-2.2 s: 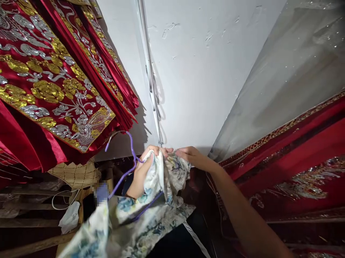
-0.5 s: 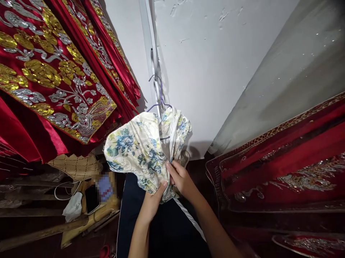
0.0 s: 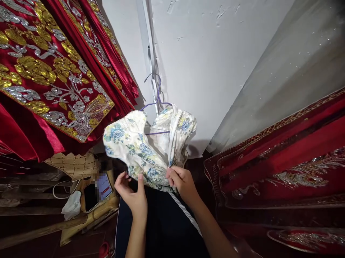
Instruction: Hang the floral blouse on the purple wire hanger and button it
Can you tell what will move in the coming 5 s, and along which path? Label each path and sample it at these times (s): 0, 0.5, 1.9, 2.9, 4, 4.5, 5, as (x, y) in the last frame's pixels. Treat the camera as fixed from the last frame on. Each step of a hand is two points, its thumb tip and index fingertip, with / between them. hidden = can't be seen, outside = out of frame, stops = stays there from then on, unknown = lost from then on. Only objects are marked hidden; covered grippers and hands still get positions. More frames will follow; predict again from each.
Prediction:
white floral blouse: (154, 152) (160, 144) (169, 145) (163, 139) (171, 194) (182, 161) (165, 168)
left hand: (143, 175)/(129, 171) (163, 174)/(165, 178) unknown
right hand: (167, 169)/(166, 180) (165, 151)/(162, 160) (169, 156)/(171, 166) (168, 159)/(166, 166) (179, 188)/(174, 192) (201, 135)/(205, 129) unknown

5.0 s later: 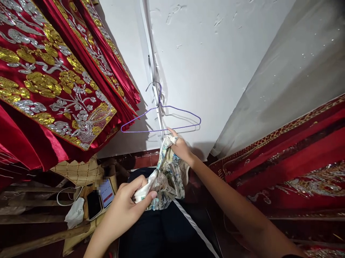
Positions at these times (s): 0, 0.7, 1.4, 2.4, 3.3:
white floral blouse: (167, 176) (162, 166) (168, 158) (178, 157) (184, 153)
purple wire hanger: (161, 119) (176, 123) (174, 120) (171, 121) (174, 114)
left hand: (154, 192)/(142, 201) (130, 155)/(132, 157) (132, 135)/(139, 126) (132, 131)/(134, 127) (134, 133)/(136, 130)

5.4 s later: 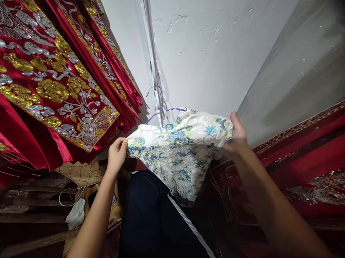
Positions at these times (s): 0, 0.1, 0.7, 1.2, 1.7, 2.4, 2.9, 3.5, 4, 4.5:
white floral blouse: (178, 150) (181, 149) (165, 197) (149, 186) (165, 146) (170, 155) (171, 151) (172, 159) (169, 159) (184, 155)
purple wire hanger: (168, 119) (169, 118) (149, 173) (125, 163) (151, 110) (162, 127) (159, 123) (160, 121) (159, 122) (168, 127)
left hand: (128, 140)/(130, 143) (126, 137)/(128, 139) (156, 167)/(165, 162) (117, 161)/(121, 162) (134, 153)/(135, 141) (168, 169)/(173, 173) (168, 152)/(163, 132) (170, 137)/(163, 111) (164, 138)/(158, 116) (166, 150)/(166, 142)

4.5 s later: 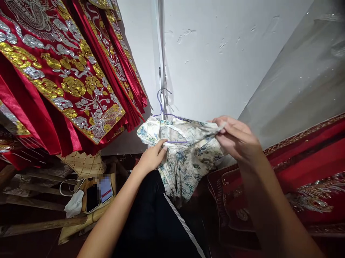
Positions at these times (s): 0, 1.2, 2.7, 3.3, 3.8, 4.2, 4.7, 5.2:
white floral blouse: (182, 154) (181, 161) (160, 165) (167, 164) (174, 160) (175, 157) (174, 156) (176, 153)
purple wire hanger: (170, 128) (165, 124) (164, 123) (174, 127) (169, 124) (165, 122) stops
left hand: (166, 149)/(166, 142) (151, 155)/(154, 151) (137, 162)/(129, 174) (139, 141)/(143, 138) (138, 138)/(142, 135) (130, 129)/(130, 129) (133, 126)/(136, 125) (129, 131)/(131, 134)
right hand: (222, 123)/(220, 128) (216, 134)/(213, 138) (172, 133)/(171, 136) (183, 144)/(188, 148) (199, 132)/(204, 116) (204, 135)/(211, 132) (191, 121)/(181, 131) unknown

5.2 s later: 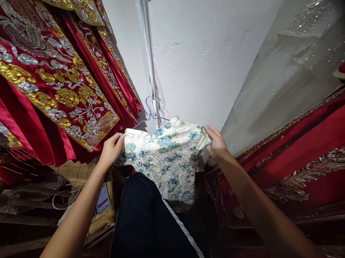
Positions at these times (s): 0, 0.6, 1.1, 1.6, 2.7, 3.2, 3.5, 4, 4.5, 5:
white floral blouse: (170, 156) (154, 201) (145, 192) (163, 152) (151, 157) (152, 159) (152, 159) (161, 153) stops
purple wire hanger: (157, 127) (135, 175) (140, 160) (153, 122) (156, 121) (154, 120) (154, 120) (157, 126) (157, 122) (154, 121)
left hand: (124, 137)/(126, 140) (138, 140)/(147, 146) (144, 145)/(151, 145) (146, 163)/(148, 159) (168, 188)/(170, 181) (163, 190)/(164, 189) (159, 188)/(160, 185) (157, 178)/(147, 168) (161, 176)/(161, 181) (154, 147)/(153, 137)

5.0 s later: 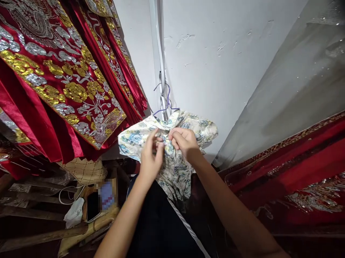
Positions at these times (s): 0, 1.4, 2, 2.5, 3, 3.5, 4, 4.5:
white floral blouse: (170, 150) (184, 193) (171, 165) (169, 180) (171, 170) (181, 162) (187, 156) (185, 150)
purple wire hanger: (168, 118) (168, 122) (168, 122) (179, 126) (190, 126) (184, 118) (181, 116) (182, 112)
left hand: (165, 146)/(163, 135) (179, 173)/(183, 178) (157, 171)/(154, 179) (142, 178)/(134, 190) (139, 139)/(145, 126) (138, 131)/(144, 126) (144, 125)/(146, 123) (134, 126)/(135, 126)
right hand: (171, 134)/(170, 140) (182, 165)/(172, 177) (173, 131)/(170, 125) (182, 143)/(188, 150) (183, 146)/(191, 154) (214, 133)/(217, 115) unknown

